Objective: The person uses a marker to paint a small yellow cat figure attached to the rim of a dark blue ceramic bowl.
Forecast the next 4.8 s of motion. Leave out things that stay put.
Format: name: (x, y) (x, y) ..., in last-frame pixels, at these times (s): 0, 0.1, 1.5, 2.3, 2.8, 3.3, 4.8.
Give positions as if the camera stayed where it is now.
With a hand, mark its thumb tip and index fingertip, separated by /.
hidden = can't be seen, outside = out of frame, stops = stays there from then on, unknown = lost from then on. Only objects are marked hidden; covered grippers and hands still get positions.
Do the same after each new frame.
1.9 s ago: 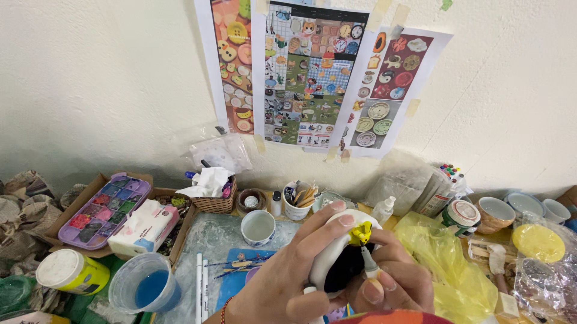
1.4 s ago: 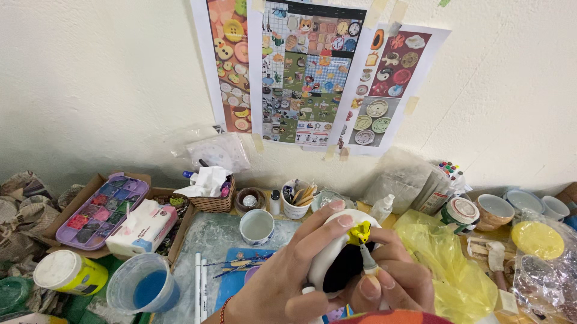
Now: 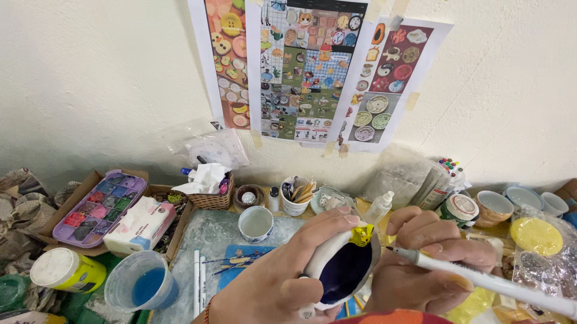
white bowl with dark blue inside and yellow cat figure: (343, 266) (347, 276) (348, 299) (347, 298) (344, 297) (345, 299) (346, 302)
white marker with black tip: (487, 282) (489, 270) (474, 202) (473, 204) (468, 203) (472, 206) (486, 212)
small white marker cap: (307, 312) (312, 318) outside outside (299, 322) stops
left hand: (341, 311)/(327, 279) (326, 304)/(333, 276) (328, 312)/(364, 266) (319, 307)/(354, 265) outside/(328, 302) outside/(338, 299) outside/(314, 298)
right hand: (469, 290)/(436, 256) (470, 286)/(430, 250) (432, 247)/(394, 256) (433, 246)/(392, 254) (438, 240)/(394, 250) (435, 247)/(393, 255) (454, 253)/(402, 255)

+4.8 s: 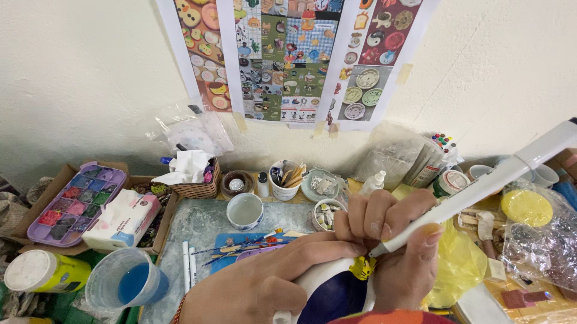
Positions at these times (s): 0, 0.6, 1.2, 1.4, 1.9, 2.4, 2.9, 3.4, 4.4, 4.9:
white bowl with dark blue inside and yellow cat figure: (334, 291) (335, 292) (344, 267) (347, 261) stops
white marker with black tip: (480, 187) (483, 192) (499, 260) (498, 300) (456, 314) (447, 309) (445, 310) (446, 310) (450, 314) (457, 314)
small white marker cap: (281, 319) (281, 320) (281, 303) (288, 295) stops
left hand: (310, 316)/(300, 289) (305, 320)/(297, 292) (336, 309)/(317, 284) (347, 293)/(332, 280) (342, 285)/(340, 271) (342, 287)/(341, 270) (347, 288)/(340, 270) stops
right hand: (445, 232)/(392, 237) (454, 236)/(395, 239) (479, 282)/(438, 245) (480, 307)/(453, 268) (422, 303)/(436, 277) (404, 305)/(423, 277) (408, 307)/(426, 280) (397, 307)/(424, 285) (376, 294)/(429, 276) (426, 314)/(433, 281)

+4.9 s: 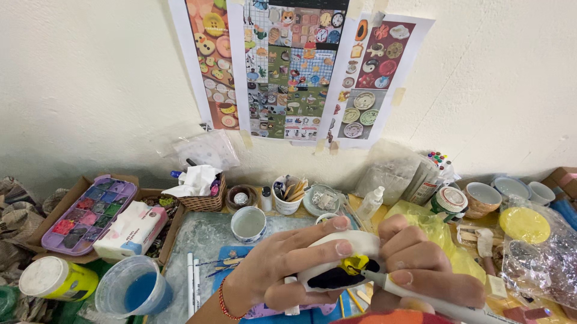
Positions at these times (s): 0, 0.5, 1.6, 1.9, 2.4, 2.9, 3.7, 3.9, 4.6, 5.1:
white bowl with dark blue inside and yellow cat figure: (341, 263) (341, 263) (339, 260) (337, 258) (329, 243) (327, 244) (327, 243) (327, 242) (326, 240) (325, 246)
white marker with black tip: (440, 304) (440, 304) (432, 299) (430, 296) (350, 270) (344, 268) (347, 266) (347, 263) (347, 261) (363, 261)
small white marker cap: (291, 295) (290, 296) (292, 293) (290, 293) (288, 294) (286, 294) (289, 293) (289, 292) (286, 289) (273, 273)
left hand: (346, 293)/(337, 269) (346, 295)/(325, 273) (346, 287)/(324, 274) (349, 289)/(327, 270) (342, 270)/(334, 259) (343, 270)/(331, 258) (342, 263)/(323, 260) (343, 261)/(324, 256) (343, 264)/(326, 252) (286, 258)/(319, 217)
right hand: (413, 305)/(419, 276) (416, 306)/(421, 275) (410, 300)/(417, 270) (403, 297)/(413, 271) (358, 278)/(365, 268) (345, 272)/(353, 274) (350, 287)/(354, 275) (356, 284)/(361, 276) (344, 283)/(353, 273) (371, 264)/(393, 261)

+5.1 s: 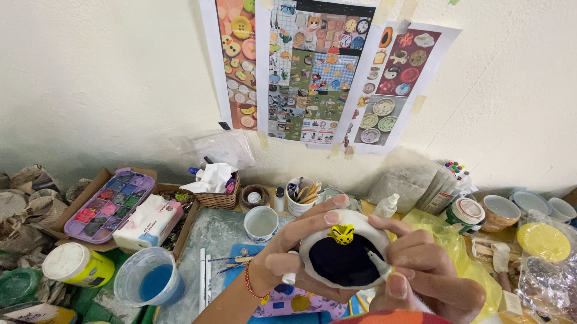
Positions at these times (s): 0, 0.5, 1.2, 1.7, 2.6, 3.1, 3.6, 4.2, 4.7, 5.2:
white bowl with dark blue inside and yellow cat figure: (344, 252) (343, 252) (312, 322) outside outside stops
white marker with black tip: (388, 273) (394, 279) (396, 307) outside outside outside outside outside outside outside
small white marker cap: (290, 274) (290, 274) (268, 318) outside outside outside hidden hidden hidden hidden
left hand: (303, 259)/(340, 222) (301, 260)/(338, 219) outside/(305, 309) outside outside outside outside outside outside outside
right hand: (396, 277)/(419, 276) (389, 260)/(413, 264) (406, 314)/(396, 288) outside outside outside outside outside outside outside

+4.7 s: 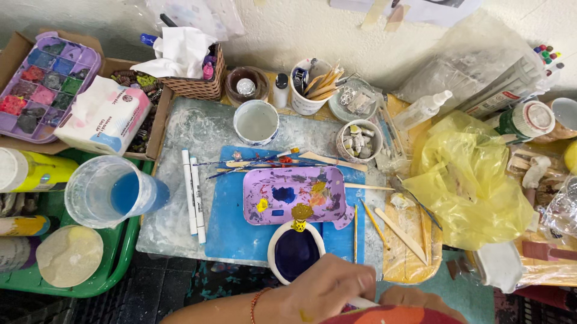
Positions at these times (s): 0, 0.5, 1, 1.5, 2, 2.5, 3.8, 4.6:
white marker with black tip: (362, 303) (415, 268) (464, 235) outside (560, 30) outside stops
left hand: (366, 282)/(362, 302) (362, 289)/(367, 298) (375, 206)/(400, 202) (353, 181)/(368, 165) (334, 177)/(344, 167) (272, 150)/(281, 146) (192, 184)/(217, 142) (265, 195)/(280, 168)
right hand: (405, 309)/(396, 293) (404, 261)/(389, 252) (431, 210)/(409, 212) outside (557, 9)/(571, 3) (475, 60)/(484, 40) (245, 129)/(237, 84) (343, 171)/(339, 167)

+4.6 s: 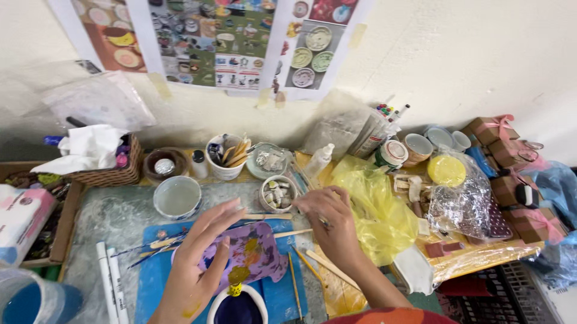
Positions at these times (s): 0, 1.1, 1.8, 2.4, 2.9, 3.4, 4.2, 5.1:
white bowl with dark blue inside and yellow cat figure: (237, 309) (237, 309) (237, 309) (237, 309) (250, 294) (216, 289) (102, 179) (93, 175)
left hand: (228, 240)/(242, 213) outside/(109, 217) (171, 290)/(119, 218) (196, 303)/(178, 273) (227, 306)/(226, 289) (202, 298)/(207, 277) (188, 285)/(196, 267) (132, 284)/(136, 244)
right hand: (301, 208)/(297, 205) (264, 248)/(306, 177) (266, 219)/(281, 176) (308, 219)/(312, 210) (299, 279)/(300, 266) (269, 277)/(269, 261) (145, 172)/(152, 169) (140, 260)/(150, 214)

